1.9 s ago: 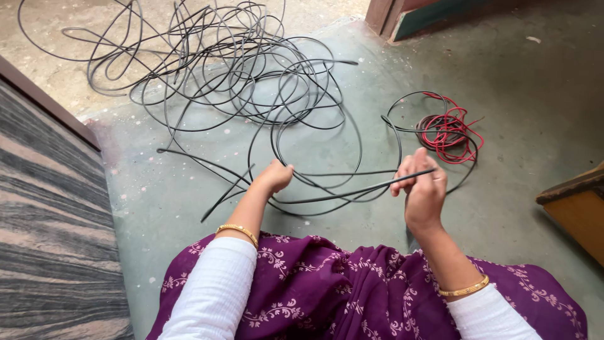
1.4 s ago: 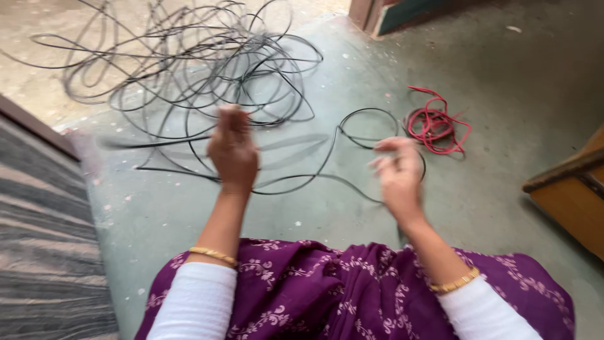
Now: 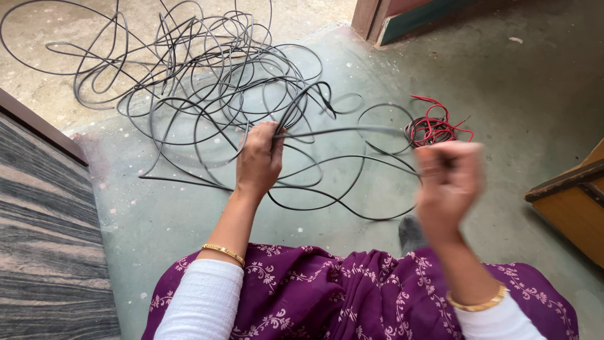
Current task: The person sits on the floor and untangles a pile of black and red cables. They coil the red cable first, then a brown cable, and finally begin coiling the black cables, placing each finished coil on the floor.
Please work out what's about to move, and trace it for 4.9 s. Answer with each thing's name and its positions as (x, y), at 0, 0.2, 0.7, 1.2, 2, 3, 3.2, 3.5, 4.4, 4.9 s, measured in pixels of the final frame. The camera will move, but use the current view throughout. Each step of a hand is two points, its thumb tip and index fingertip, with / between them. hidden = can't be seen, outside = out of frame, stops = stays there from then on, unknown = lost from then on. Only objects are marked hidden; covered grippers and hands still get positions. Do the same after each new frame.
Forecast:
black cable: (326, 151) (332, 150) (306, 144) (327, 161) (346, 154) (351, 165) (350, 174) (343, 172) (328, 182) (318, 163)
left hand: (282, 137)/(280, 129) (248, 137)/(245, 131) (97, 121)/(124, 129) (307, 171)/(286, 164) (296, 188)/(287, 186) (290, 187)/(289, 164) (306, 191)/(303, 190) (322, 201)/(322, 205) (229, 144)/(240, 129) (141, 124)/(138, 125)
right hand: (422, 152)/(432, 158) (570, 144)/(563, 163) (480, 151)/(479, 157) (399, 160)/(423, 131) outside (471, 156)/(471, 175) (466, 151)/(469, 159) (349, 189)/(341, 175) (529, 132)/(534, 132) (466, 126)/(448, 134)

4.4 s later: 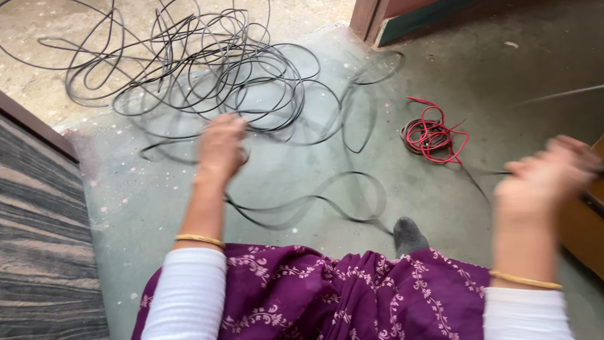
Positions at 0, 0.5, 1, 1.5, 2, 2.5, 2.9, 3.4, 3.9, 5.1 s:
black cable: (330, 184) (321, 165) (337, 161) (325, 176) (325, 143) (288, 137) (269, 175) (317, 177) (283, 188) (327, 166)
left hand: (232, 143)/(243, 128) (144, 121)/(141, 121) (270, 181)/(244, 156) (317, 159)/(306, 161) (258, 128)/(282, 114) (121, 137)/(119, 129) (198, 118)/(204, 106) (328, 182)/(327, 157) (319, 159)/(313, 157) (298, 140)/(296, 160)
right hand: (536, 140)/(541, 140) (472, 132)/(453, 140) (402, 156)/(404, 147) (390, 178)/(404, 178) (407, 148)/(405, 150) (400, 160)/(393, 168) (339, 200)/(336, 194) (357, 183)/(363, 179) (328, 210)/(320, 205) (378, 167)/(385, 180)

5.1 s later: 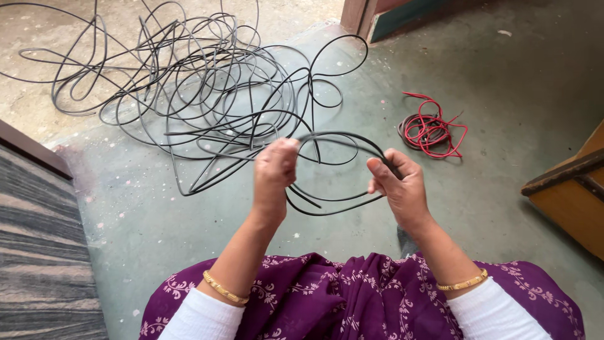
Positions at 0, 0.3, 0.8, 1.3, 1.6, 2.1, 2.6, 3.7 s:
black cable: (321, 165) (321, 151) (342, 162) (332, 151) (321, 184) (349, 183) (352, 170) outside
left hand: (289, 141)/(288, 161) (259, 130)/(265, 158) (317, 172)/(297, 182) (300, 152)/(283, 152) (291, 147)/(295, 156) (370, 223)/(350, 223) (345, 194)/(329, 195) (263, 126)/(264, 127)
right hand: (372, 162)/(380, 175) (401, 154)/(377, 184) (421, 143)/(408, 178) (402, 157)/(391, 188) (388, 156)/(386, 158) (338, 188)/(342, 181) (408, 146)/(405, 146) (338, 177)/(353, 146)

